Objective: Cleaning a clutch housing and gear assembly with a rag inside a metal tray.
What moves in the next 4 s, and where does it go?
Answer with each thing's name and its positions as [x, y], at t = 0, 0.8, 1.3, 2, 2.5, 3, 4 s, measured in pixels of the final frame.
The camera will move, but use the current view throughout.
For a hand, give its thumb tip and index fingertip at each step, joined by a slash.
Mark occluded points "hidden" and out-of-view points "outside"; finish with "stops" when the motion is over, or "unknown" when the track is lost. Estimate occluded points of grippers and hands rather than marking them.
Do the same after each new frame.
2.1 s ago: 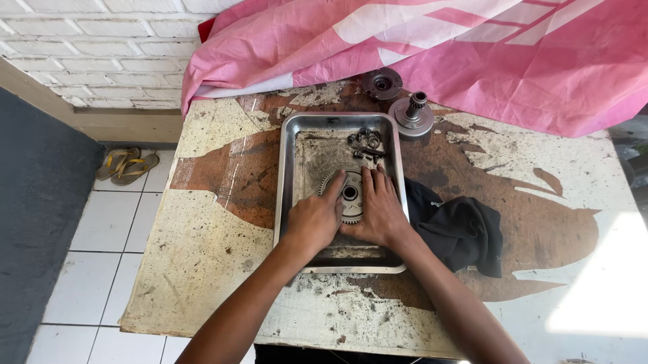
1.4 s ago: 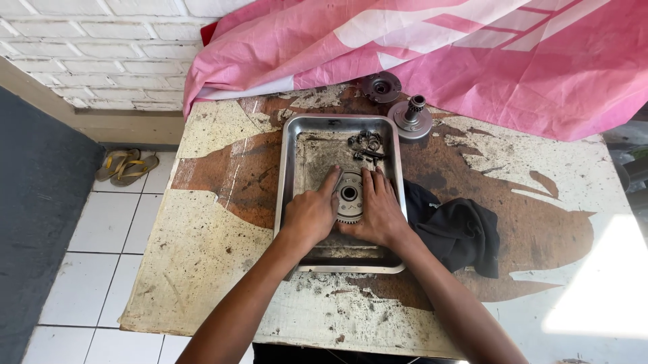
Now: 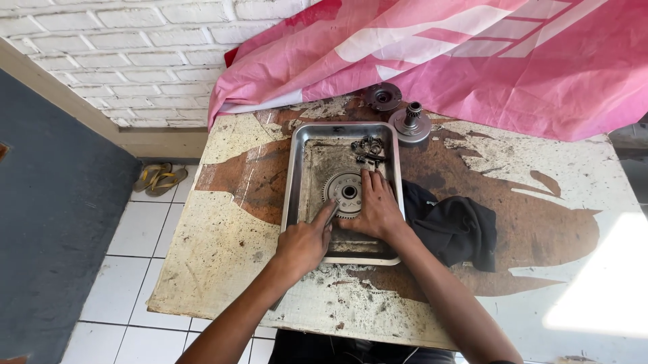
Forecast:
flat metal file: [305, 255] [289, 222] [387, 214] [420, 227] [406, 219] [414, 209] [402, 197]
round toothed metal gear: [348, 194] [348, 194] [356, 208] [365, 217] stops
left hand: [327, 228]/[331, 204] [289, 188]/[294, 190] [341, 232]/[328, 174] [366, 251]/[346, 173] [363, 246]/[341, 192] [369, 243]/[338, 197] [362, 248]/[348, 187]
right hand: [338, 225]/[364, 171] [340, 233]/[355, 164] [390, 235]/[381, 206] [397, 231]/[390, 206] [370, 227]/[377, 203] [362, 212]/[395, 203] [355, 224]/[384, 181]

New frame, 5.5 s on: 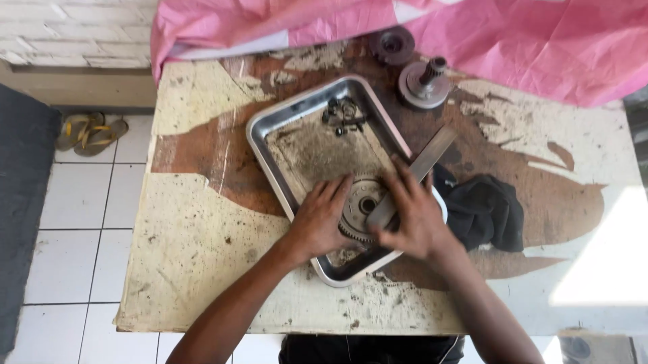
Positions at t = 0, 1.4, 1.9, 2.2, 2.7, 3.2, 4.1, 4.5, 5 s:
flat metal file: [412, 177] [410, 166] [396, 180] [423, 166] [402, 177] [433, 164] [433, 163] [436, 159] [403, 171]
right hand: [369, 232]/[381, 168] [378, 188]/[388, 176] [356, 210]/[373, 196] [370, 201]/[389, 186] [359, 207]/[376, 190] [389, 180]/[408, 171] [387, 177]/[406, 171] [379, 186]/[400, 175] [360, 199]/[370, 199]

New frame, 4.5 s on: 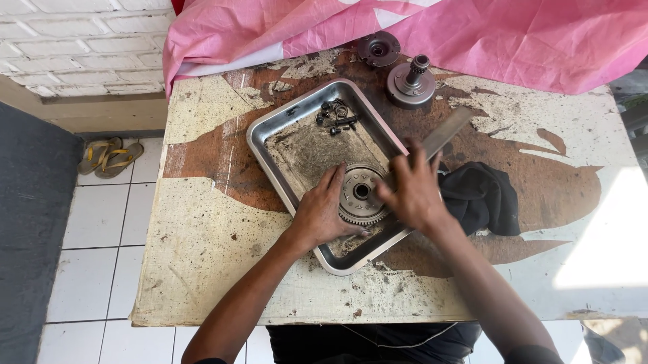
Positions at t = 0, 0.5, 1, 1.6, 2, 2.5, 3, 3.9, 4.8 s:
flat metal file: [424, 152] [394, 165] [400, 147] [408, 160] [412, 175] [408, 174] [402, 179] [407, 187] [420, 175]
right hand: [372, 181]/[393, 170] [355, 195]/[365, 194] [367, 174]/[374, 169] [381, 180]/[389, 173] [375, 184]/[393, 172] [372, 171]/[379, 151] [360, 177]/[366, 163] [350, 170]/[361, 162] [375, 157]/[380, 141]

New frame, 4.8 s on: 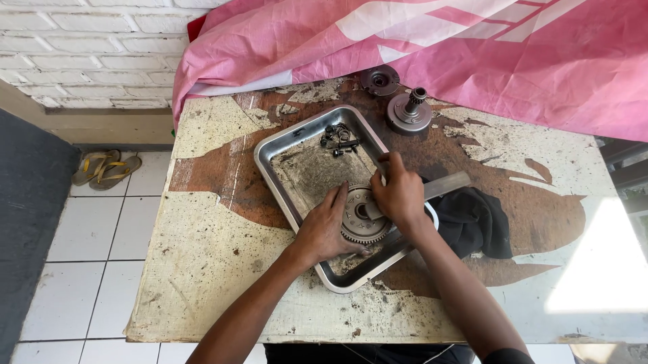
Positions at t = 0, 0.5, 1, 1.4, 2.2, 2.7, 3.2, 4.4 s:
flat metal file: [419, 194] [424, 195] [408, 208] [409, 206] [412, 205] [401, 209] [419, 197] [417, 195]
right hand: [378, 176]/[382, 161] [381, 180]/[381, 170] [354, 205]/[351, 188] [354, 206]/[361, 194] [356, 199]/[368, 194] [348, 207]/[358, 202] [373, 180]/[383, 177] [374, 178]/[383, 174]

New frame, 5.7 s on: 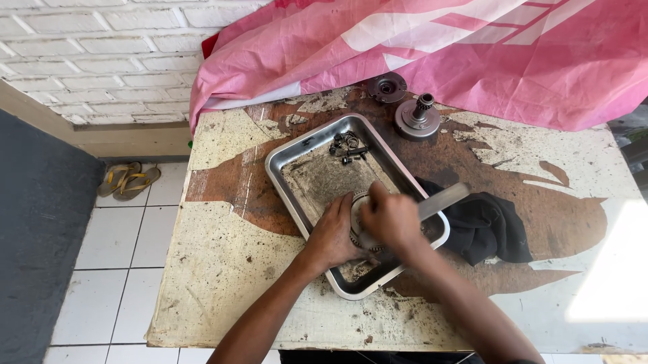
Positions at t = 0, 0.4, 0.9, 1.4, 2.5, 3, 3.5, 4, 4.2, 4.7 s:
flat metal file: [415, 214] [417, 212] [428, 207] [434, 206] [434, 199] [439, 201] [427, 203] [414, 217] [441, 197] [449, 167]
right hand: [361, 207]/[372, 203] [364, 206]/[374, 202] [377, 198]/[387, 194] [397, 186]/[401, 183] [382, 191]/[393, 186] [394, 184]/[401, 180] [373, 195]/[383, 190] [359, 212]/[369, 207] [393, 176]/[401, 175] [400, 150]/[407, 151]

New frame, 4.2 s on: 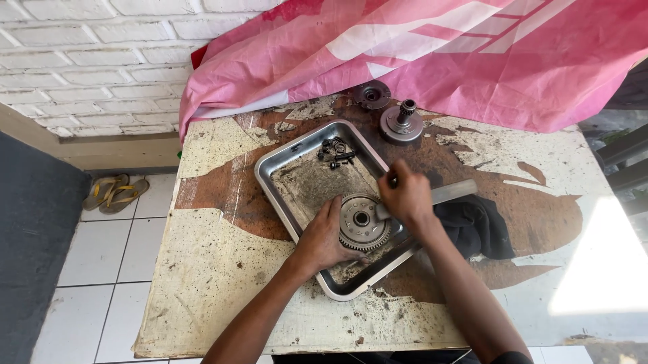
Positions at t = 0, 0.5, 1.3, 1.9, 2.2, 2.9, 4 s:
flat metal file: [427, 198] [434, 170] stops
black rag: [473, 226] [473, 226] [445, 271] [427, 262] [424, 260] [418, 261] [414, 264]
left hand: [366, 258]/[342, 197] [364, 255]/[340, 195] [361, 262]/[342, 186] [355, 256]/[344, 195] [354, 257]/[346, 196] [350, 253]/[344, 197] [351, 248]/[345, 199]
right hand: [381, 179]/[389, 177] [388, 154]/[395, 155] [465, 265]/[471, 261] [371, 222]/[373, 213] [368, 245]/[359, 234] [352, 234]/[351, 228] [344, 236]/[340, 231]

